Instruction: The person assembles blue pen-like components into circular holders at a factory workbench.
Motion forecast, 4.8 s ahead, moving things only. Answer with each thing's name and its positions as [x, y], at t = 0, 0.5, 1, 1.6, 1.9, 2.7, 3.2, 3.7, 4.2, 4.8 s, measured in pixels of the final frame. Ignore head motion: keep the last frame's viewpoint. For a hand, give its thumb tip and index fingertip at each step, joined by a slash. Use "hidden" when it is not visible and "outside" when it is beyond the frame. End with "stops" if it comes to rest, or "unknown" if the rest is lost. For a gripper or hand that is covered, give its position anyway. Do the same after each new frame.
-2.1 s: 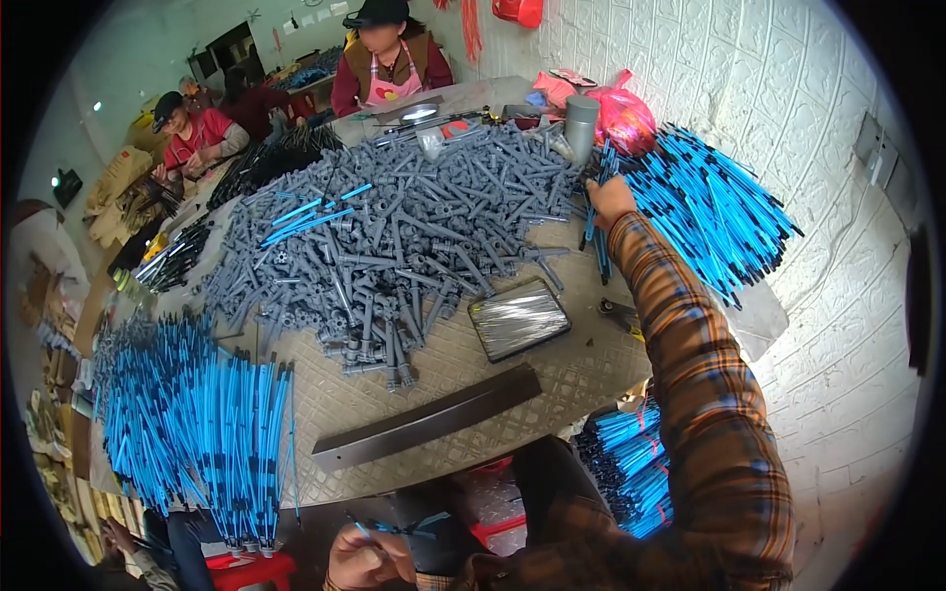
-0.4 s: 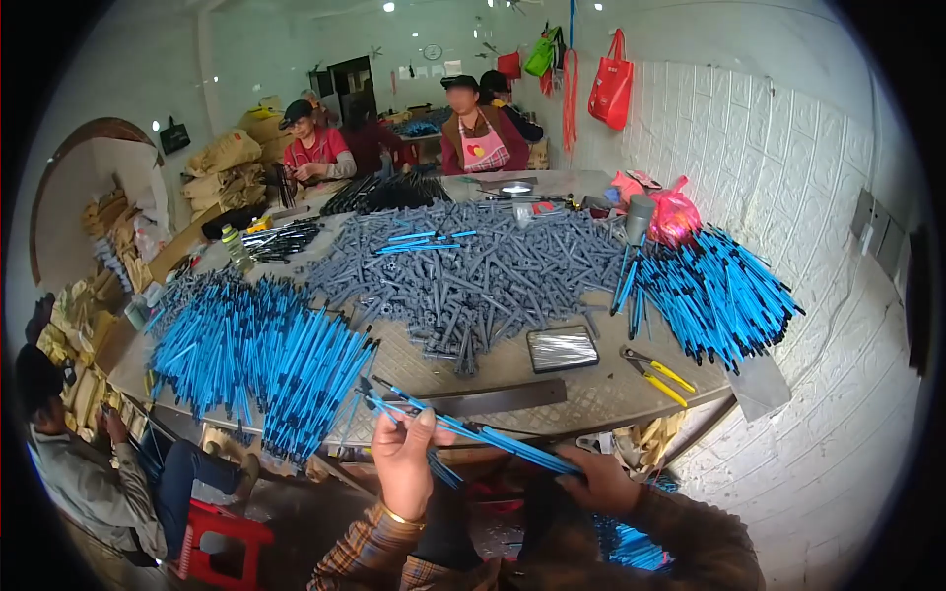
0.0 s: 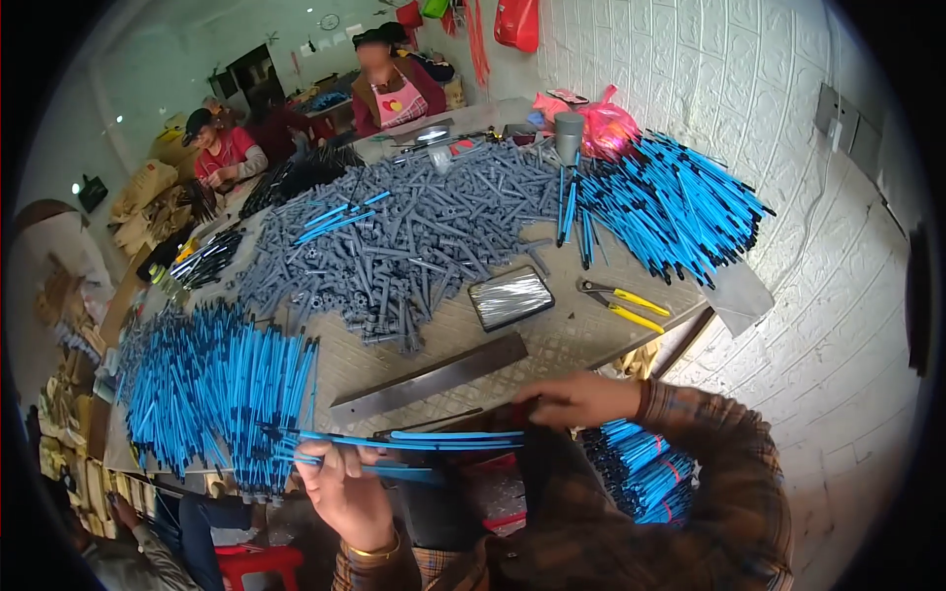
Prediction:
bundle of blue ribs with black tips: [352, 461] [348, 501] [369, 503] [375, 436] [381, 448] [373, 468] [394, 471] [398, 497] [394, 492] [398, 452]
left hand: [329, 454]/[325, 449] [336, 526]/[371, 515] [371, 514]/[384, 485] [343, 426]/[329, 392] [355, 438]/[338, 421] [313, 488]/[331, 446] [343, 483]/[362, 459] [401, 519]/[418, 516] [410, 508]/[429, 489] [388, 431]/[391, 411]
right hand: [540, 414]/[521, 392] [565, 224]/[579, 230] [596, 225]/[597, 226] [546, 403]/[544, 398] [532, 450]/[516, 436] [513, 473]/[493, 448] [537, 452]/[524, 443] [589, 250]/[593, 250] [612, 237]/[617, 240] [549, 312]/[553, 306]

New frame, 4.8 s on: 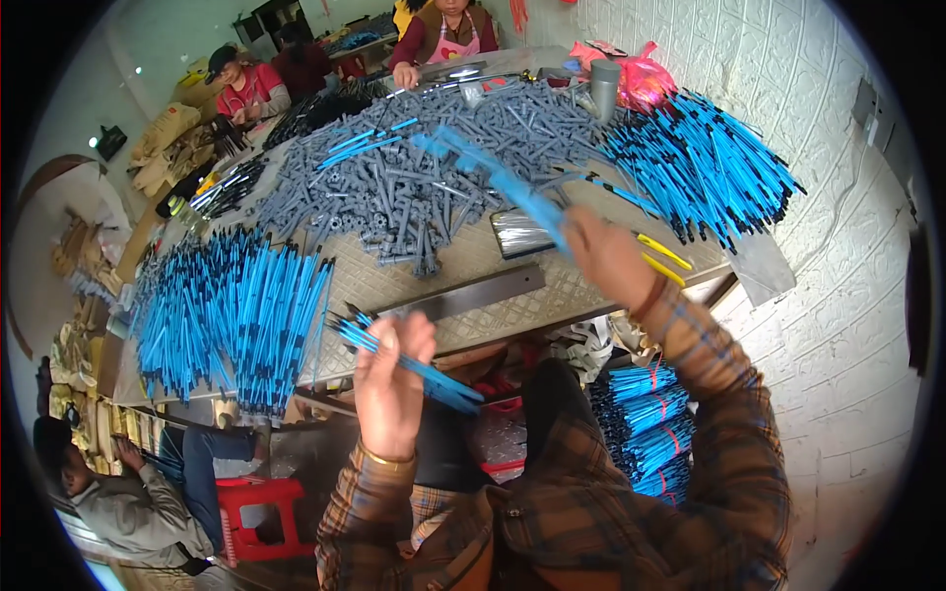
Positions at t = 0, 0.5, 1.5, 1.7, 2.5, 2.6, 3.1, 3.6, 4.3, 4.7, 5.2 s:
bundle of blue ribs with black tips: [402, 362] [400, 368] [392, 371] [394, 387] [411, 396] [411, 396] [410, 396] [416, 400] [424, 417] [441, 412] [446, 411]
left hand: [394, 338]/[400, 319] [390, 364]/[379, 356] [391, 399]/[421, 394] [400, 412]/[427, 410] [421, 424]/[446, 412] [419, 423]/[444, 411] [421, 425]/[443, 409] [427, 426]/[447, 411] [447, 433]/[466, 425] [459, 436]/[480, 423] [457, 430]/[470, 406]
right hand: [568, 238]/[573, 233] [563, 315]/[555, 299] [418, 169]/[409, 135] [493, 205]/[477, 170] [494, 181]/[506, 181] [489, 169]/[493, 172] [551, 205]/[552, 201] [507, 204]/[518, 183] [463, 197]/[467, 178] [684, 215]/[690, 213] [712, 215]/[719, 211]

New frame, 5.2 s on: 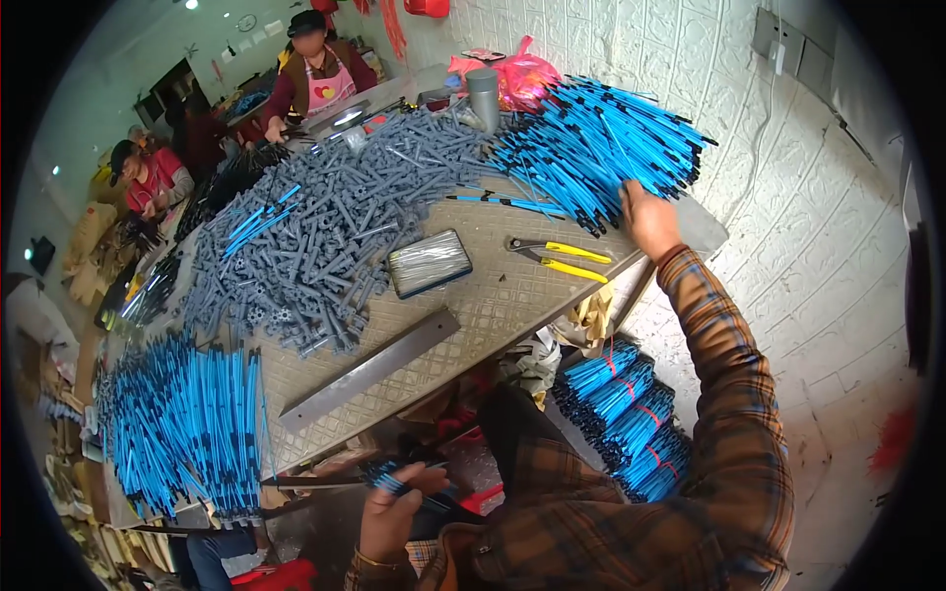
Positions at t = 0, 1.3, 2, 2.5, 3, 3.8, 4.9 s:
bundle of blue ribs with black tips: [399, 477] [373, 461] [378, 499] [342, 526] [349, 497] [362, 505] [330, 466]
left hand: [415, 492]/[421, 466] [333, 475]/[326, 461] [371, 513]/[373, 487] [335, 546]/[322, 509] [310, 504]/[300, 482] [360, 505]/[363, 493] [318, 465]/[311, 457]
right hand: [621, 197]/[628, 191] [500, 432]/[482, 408] [602, 157]/[608, 150] [541, 279]/[547, 301] [476, 484]/[465, 488] [655, 146]/[644, 131] [454, 451]/[443, 452]

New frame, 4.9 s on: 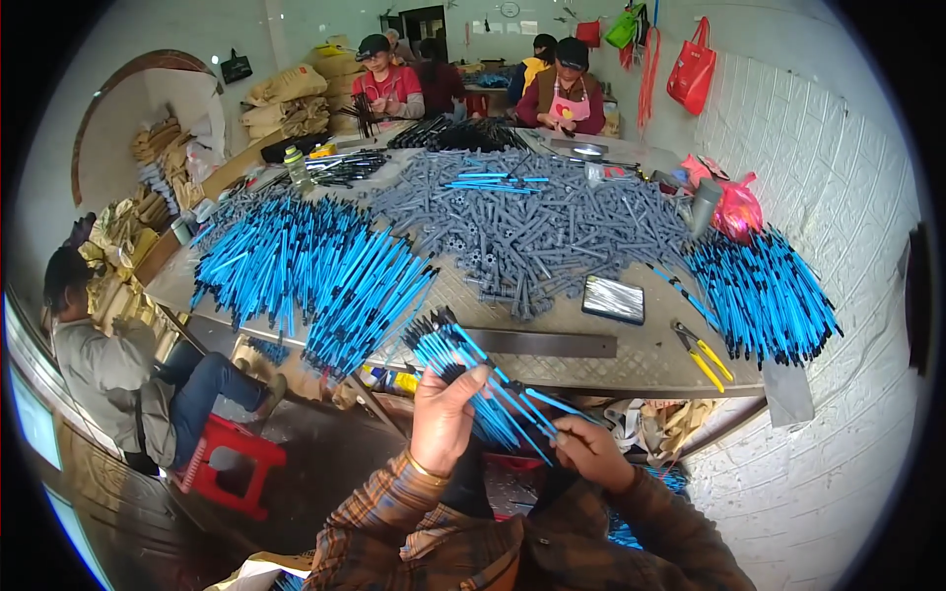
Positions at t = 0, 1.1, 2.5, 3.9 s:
bundle of blue ribs with black tips: [467, 381] [461, 398] [409, 483] [495, 373]
left hand: [474, 370]/[472, 361] [466, 390]/[475, 381] [424, 440]/[424, 473] [510, 404]/[524, 386]
right hand: [560, 437]/[548, 434] [549, 464]/[552, 436] [492, 497]/[474, 426] [609, 293]/[613, 292]

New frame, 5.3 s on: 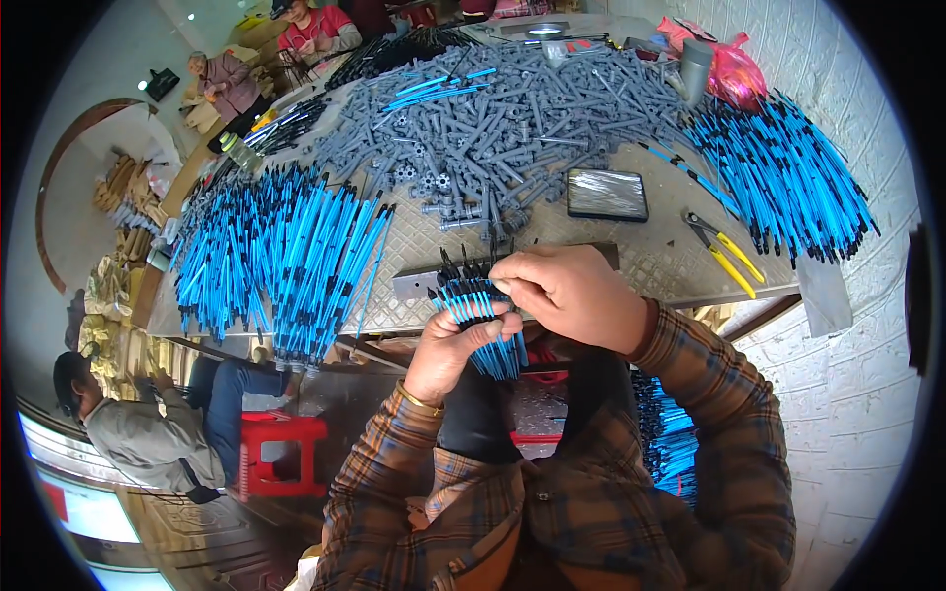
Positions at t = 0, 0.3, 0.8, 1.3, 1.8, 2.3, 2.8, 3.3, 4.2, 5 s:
bundle of blue ribs with black tips: [476, 313] [477, 311] [480, 310] [479, 309] [481, 313] [485, 315] [488, 316] [487, 323] [491, 325] [502, 312]
thin metal wire: [485, 282] [487, 282] [489, 281] [492, 284] [486, 287] [486, 299] [474, 301] hidden hidden hidden
left hand: [495, 324]/[504, 306] [495, 323]/[503, 305] [496, 326]/[505, 308] [499, 329]/[508, 311] [498, 326]/[511, 309] [501, 331]/[514, 310] [506, 335]/[520, 314] [511, 333]/[521, 320] [521, 335]/[528, 320] [521, 333]/[529, 325]
right hand: [517, 289]/[502, 272] [520, 292]/[510, 278] [518, 290]/[510, 279] [526, 287]/[516, 277] [516, 297]/[506, 285] [512, 304]/[511, 288] [509, 311]/[490, 289] [490, 316]/[475, 297] [482, 303]/[487, 295] [637, 189]/[637, 185]

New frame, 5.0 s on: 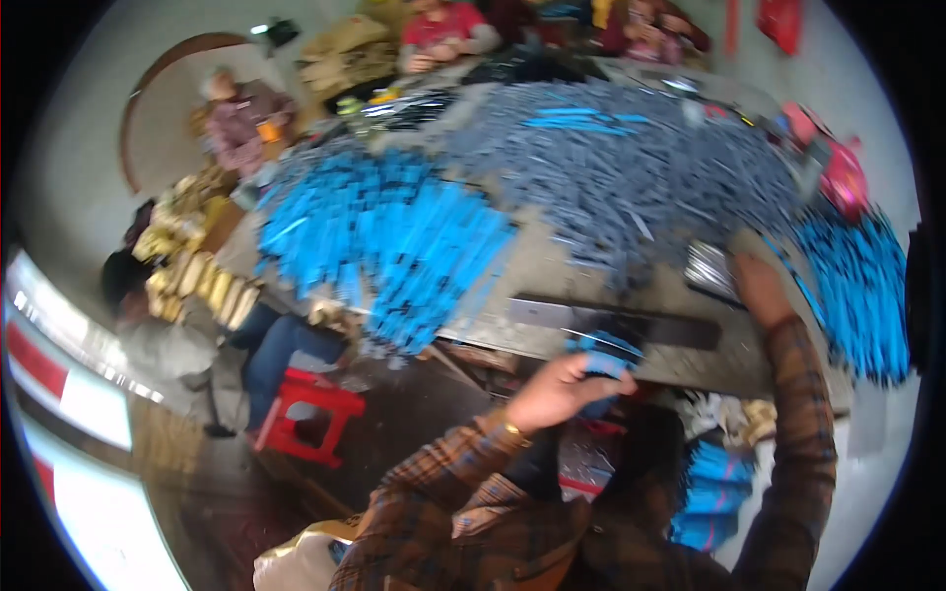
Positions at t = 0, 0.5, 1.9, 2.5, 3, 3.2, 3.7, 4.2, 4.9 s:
thin metal wire: hidden [599, 350] [591, 351] [595, 360] [600, 370] [600, 369] [597, 376] stops
thin metal wire: hidden hidden [639, 344] [633, 347] [630, 348] [628, 348] [618, 349] [622, 344] [609, 344]
right hand: [738, 270]/[738, 266] [722, 277]/[722, 270] [668, 369]/[649, 345] [667, 371]/[649, 347] [650, 372]/[633, 346] [653, 371]/[636, 345] [641, 376]/[624, 348] [644, 367]/[631, 338] [626, 353]/[615, 337]

